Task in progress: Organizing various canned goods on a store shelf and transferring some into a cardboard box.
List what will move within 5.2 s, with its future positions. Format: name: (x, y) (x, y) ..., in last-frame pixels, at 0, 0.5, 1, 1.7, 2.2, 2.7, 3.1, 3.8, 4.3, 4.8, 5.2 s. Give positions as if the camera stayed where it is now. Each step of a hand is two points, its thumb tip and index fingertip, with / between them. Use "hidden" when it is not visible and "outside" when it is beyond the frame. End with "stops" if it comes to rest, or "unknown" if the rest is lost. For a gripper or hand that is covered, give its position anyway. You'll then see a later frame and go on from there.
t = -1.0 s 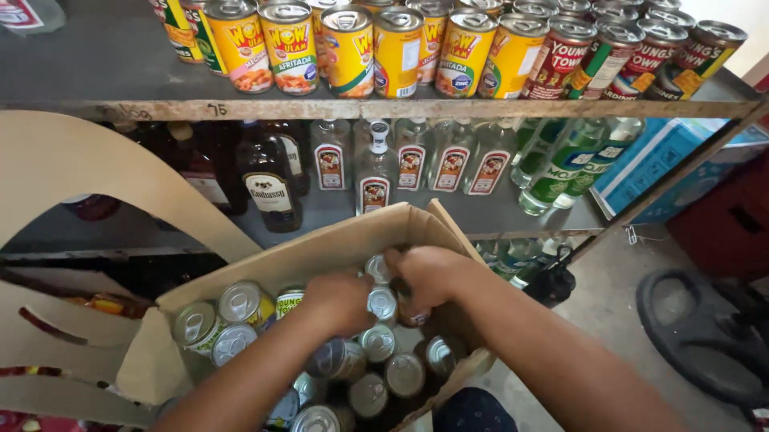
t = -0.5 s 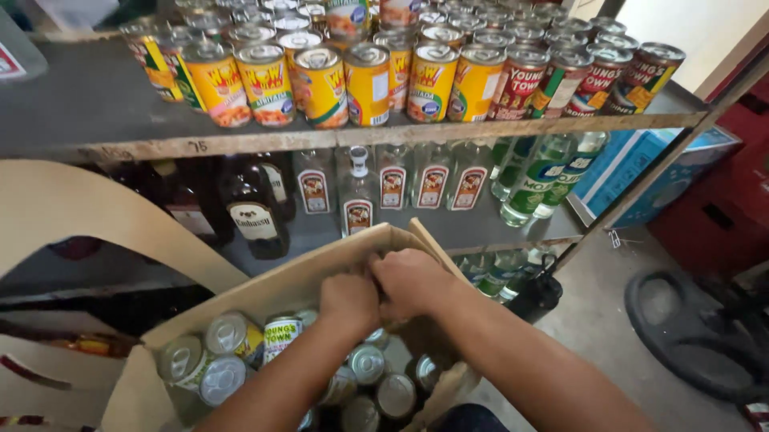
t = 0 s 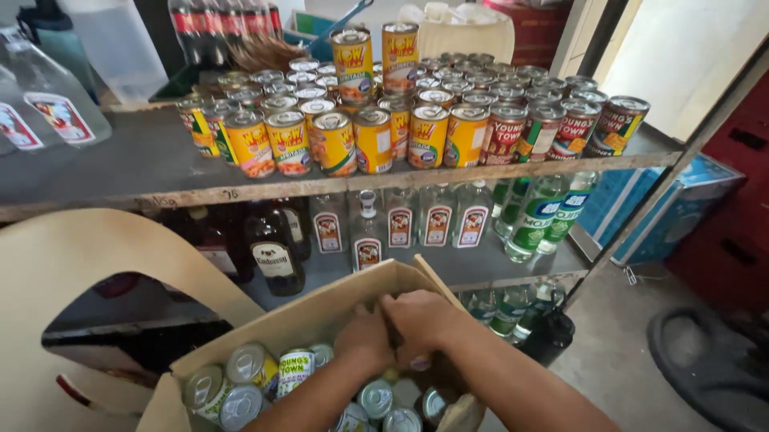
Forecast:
yellow Wow Ulam can: hidden (379, 361) (367, 276) (346, 243) (294, 190) (276, 86) (273, 79) (273, 80) (272, 75) (272, 70) (272, 66)
yellow Wow Ulam can: (417, 359) (415, 355) (405, 268) (328, 185) (273, 115) outside outside outside outside (318, 39) (318, 59)
left hand: (400, 357)/(381, 308) (396, 333)/(382, 306) (364, 268)/(355, 238) (346, 234)/(330, 204) (289, 168)/(273, 149) (274, 39)/(248, 27) (270, 30)/(245, 26) (277, 23)/(236, 10) outside (325, 50)/(278, 11) (330, 71)/(287, 11)
right hand: (404, 359)/(393, 312) (403, 353)/(396, 323) (418, 263)/(393, 233) (313, 175)/(299, 140) (329, 136)/(335, 103) (302, 123)/(316, 114) stops

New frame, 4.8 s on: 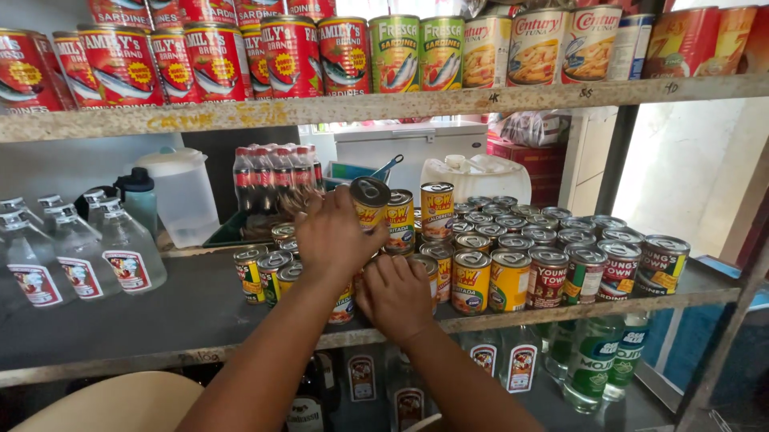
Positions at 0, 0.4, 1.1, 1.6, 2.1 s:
yellow Wow Ulam can: (369, 205) (367, 218) (365, 224) (365, 224) hidden
left hand: (382, 223)/(345, 196) (383, 237)/(350, 193) (365, 244)/(363, 204) (348, 390)/(349, 366) outside
right hand: (362, 284)/(370, 273) (360, 283)/(371, 273) (362, 285)/(376, 275) (368, 314)/(370, 285) outside

